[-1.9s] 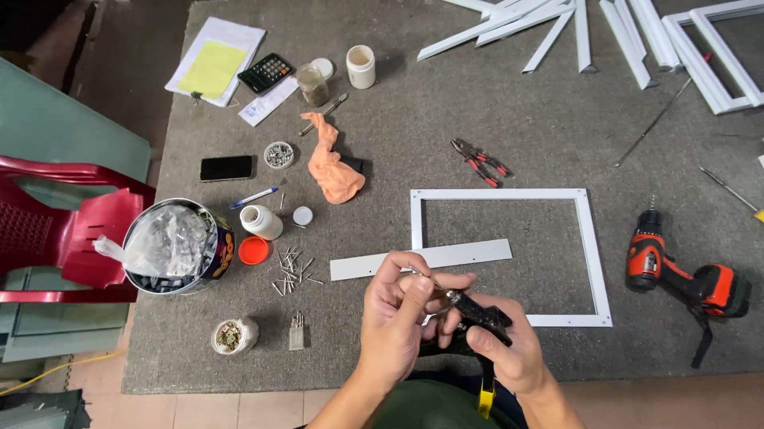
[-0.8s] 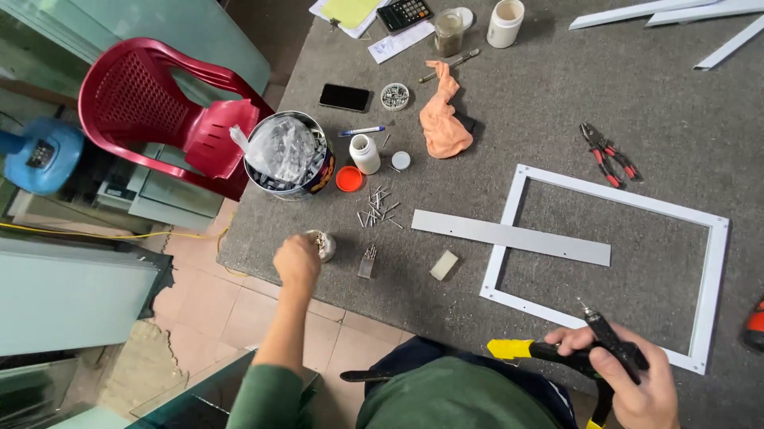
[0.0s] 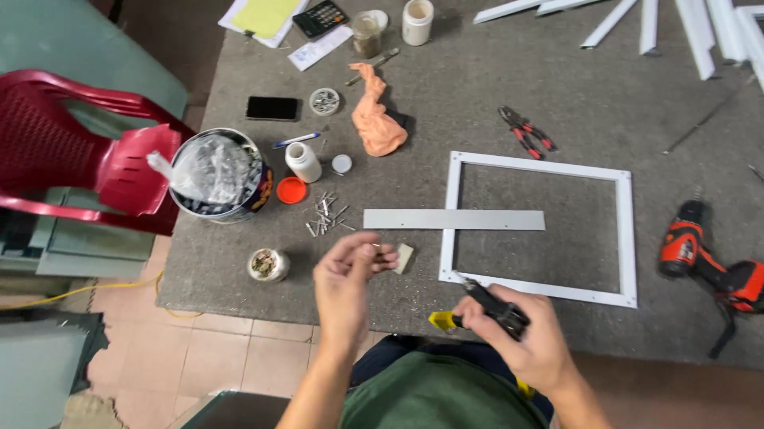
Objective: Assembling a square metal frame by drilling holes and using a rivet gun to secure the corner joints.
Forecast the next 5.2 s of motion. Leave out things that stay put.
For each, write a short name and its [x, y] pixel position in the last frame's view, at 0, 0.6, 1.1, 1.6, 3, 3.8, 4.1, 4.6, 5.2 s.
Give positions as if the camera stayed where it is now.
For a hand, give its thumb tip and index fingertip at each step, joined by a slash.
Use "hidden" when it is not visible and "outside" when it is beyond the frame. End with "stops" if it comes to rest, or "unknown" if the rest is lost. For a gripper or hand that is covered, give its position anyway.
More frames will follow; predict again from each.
black rivet gun with yellow handles: [492, 319] [508, 324] [511, 326] [504, 334] [495, 329] [493, 330] [488, 333] [501, 329] [497, 326]
silver blind rivet: [460, 278] [472, 274] [482, 281] hidden hidden hidden hidden hidden hidden
small brass clip: [377, 248] [468, 266] [482, 277] hidden hidden hidden hidden hidden hidden
left hand: [371, 246]/[379, 238] [468, 270]/[471, 262] [479, 279]/[477, 288] [474, 298]/[484, 302] [512, 323]/[478, 313] [507, 331]/[488, 326] [500, 314]/[475, 309] [489, 301]/[494, 319] [484, 320]/[490, 336]
right hand: [467, 315]/[469, 323] [483, 319]/[486, 324] [482, 313]/[494, 325] [480, 294]/[489, 320] [476, 280]/[479, 297] [488, 383]/[489, 384] [482, 386]/[475, 370] [519, 347]/[520, 347] [512, 336]/[512, 331]

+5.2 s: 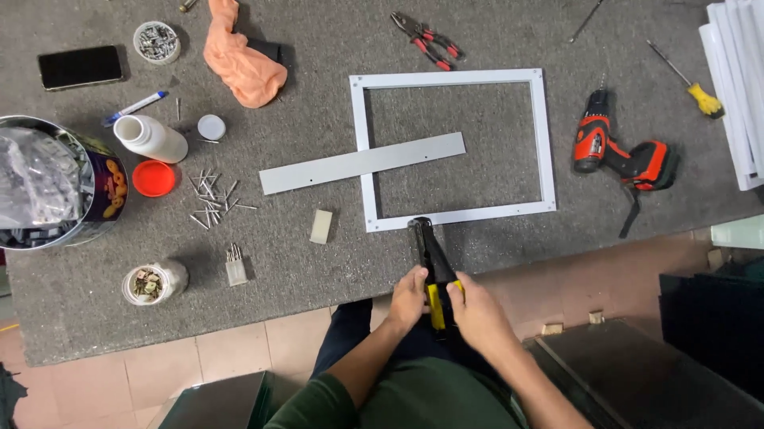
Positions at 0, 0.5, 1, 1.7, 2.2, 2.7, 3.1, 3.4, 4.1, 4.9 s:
black rivet gun with yellow handles: [437, 274] [436, 273] [434, 275] [424, 268] [561, 384] [539, 313] [401, 245] [357, 172] [344, 137] [418, 232]
silver blind rivet: hidden hidden hidden hidden hidden hidden hidden hidden [202, 190] [369, 183]
left hand: [423, 268]/[432, 282] [447, 256]/[428, 273] [443, 253]/[420, 262] [433, 255]/[425, 264] [455, 307]/[445, 312] [243, 264]/[241, 261] [253, 211]/[252, 201] [245, 214]/[247, 209] [197, 193]/[191, 186] [374, 182]/[376, 185]
right hand: [452, 285]/[452, 276] [441, 316]/[436, 308] [442, 322]/[437, 313] [419, 304]/[422, 310] [550, 397]/[558, 428] [550, 348]/[559, 359] [424, 278]/[440, 279] [379, 208]/[388, 202] [369, 184]/[383, 189] [439, 243]/[391, 221]

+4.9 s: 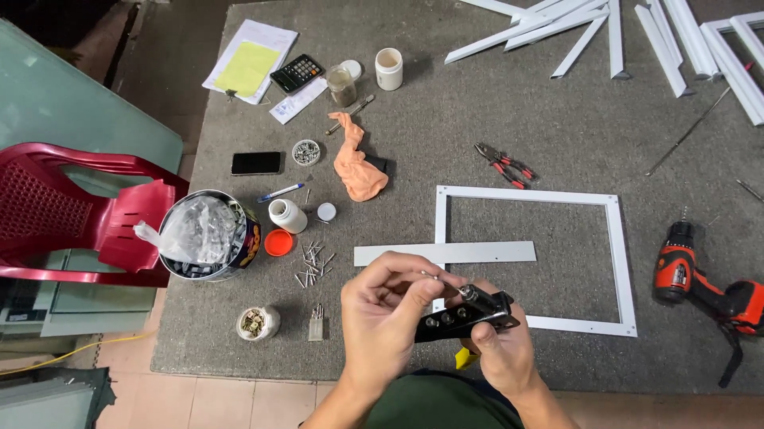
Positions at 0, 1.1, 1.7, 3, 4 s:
black rivet gun with yellow handles: [468, 319] [457, 321] [446, 326] [512, 381] [634, 381]
silver blind rivet: [434, 278] [441, 290] [434, 289] [474, 335] hidden
small brass clip: hidden hidden hidden [477, 338] [587, 345]
left hand: [438, 277]/[439, 280] [409, 291]/[419, 271] [260, 328]/[257, 329] [471, 344]/[471, 340] [594, 344]/[594, 346]
right hand: [481, 330]/[449, 307] [464, 322]/[448, 303] [453, 322]/[440, 317] [506, 385]/[508, 355] [624, 371]/[637, 366]

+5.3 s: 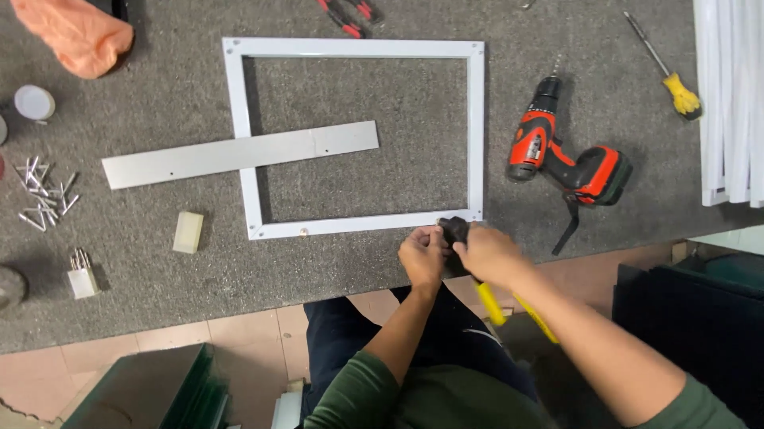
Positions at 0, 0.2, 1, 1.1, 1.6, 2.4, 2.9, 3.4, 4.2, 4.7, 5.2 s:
black rivet gun with yellow handles: [480, 272] [481, 273] [487, 274] [487, 273] [477, 281] [450, 286] [444, 282] [440, 271] [453, 277] [448, 269] [440, 267]
left hand: [439, 230]/[442, 233] [440, 229]/[443, 232] [436, 228]/[439, 233] [437, 228]/[439, 231] [430, 231]/[435, 234] [478, 294]/[440, 252] [465, 281]/[443, 259] [458, 251]/[444, 256] [443, 263]/[452, 274] [469, 251]/[444, 258] [454, 254]/[442, 257]
right hand: [459, 243]/[474, 235] [459, 243]/[479, 233] [453, 241]/[480, 234] [453, 239]/[480, 230] [443, 245]/[461, 257] [435, 251]/[443, 261] [442, 331]/[438, 314] [439, 308]/[436, 316] [486, 315]/[479, 288] [456, 323]/[453, 311] [440, 323]/[442, 311]

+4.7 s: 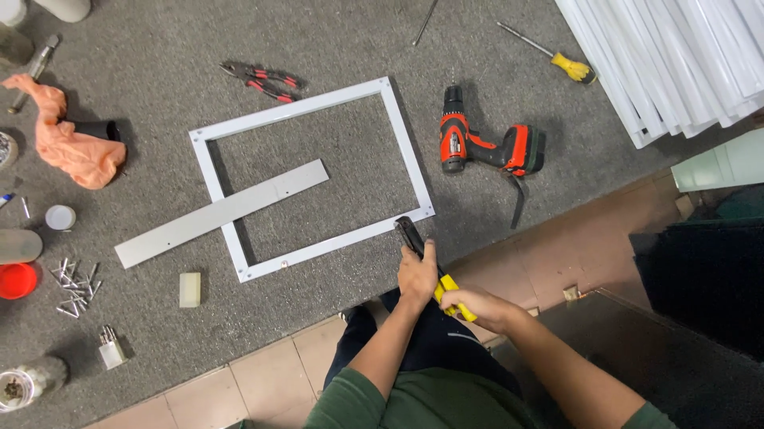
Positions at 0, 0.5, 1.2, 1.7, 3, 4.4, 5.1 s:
black rivet gun with yellow handles: [427, 265] [421, 264] [500, 283] [557, 307] [371, 109] stops
white rectangular metal frame: [312, 178] [312, 178] [312, 178] [312, 178] [333, 169] [322, 171] [326, 172]
red-handled pliers: [260, 80] [260, 80] [260, 80] [260, 80] [260, 74] [297, 286] [314, 270]
left hand: [431, 239]/[418, 254] [422, 247]/[415, 254] [469, 277]/[461, 269] [286, 285]/[287, 283] [291, 265]/[278, 257] [284, 268]/[276, 255] [284, 272]/[280, 263]
right hand: [436, 305]/[439, 300] [426, 311]/[429, 302] [495, 317]/[506, 338] [575, 319]/[589, 352] [273, 97]/[274, 70] [299, 321]/[300, 316] [338, 293]/[336, 289]

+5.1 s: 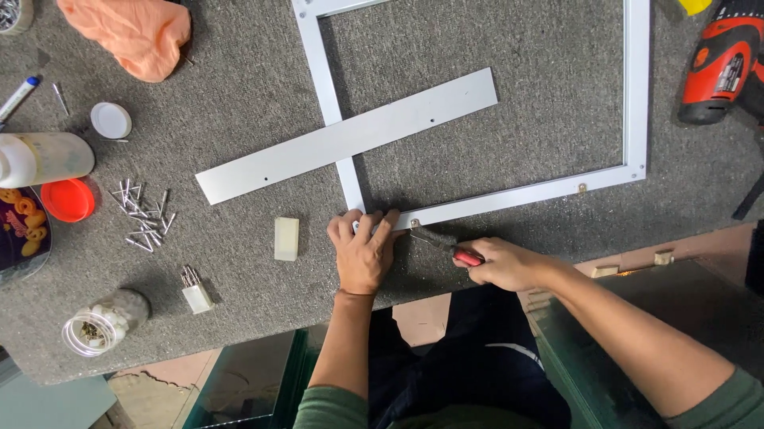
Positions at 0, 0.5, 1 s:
red-handled pliers: [454, 248] [459, 243] [599, 116]
left hand: [395, 229]/[391, 217] [399, 228]/[395, 214] [326, 175]/[311, 134]
right hand: [479, 280]/[473, 272] [478, 270]/[478, 266] [577, 148]/[584, 124]

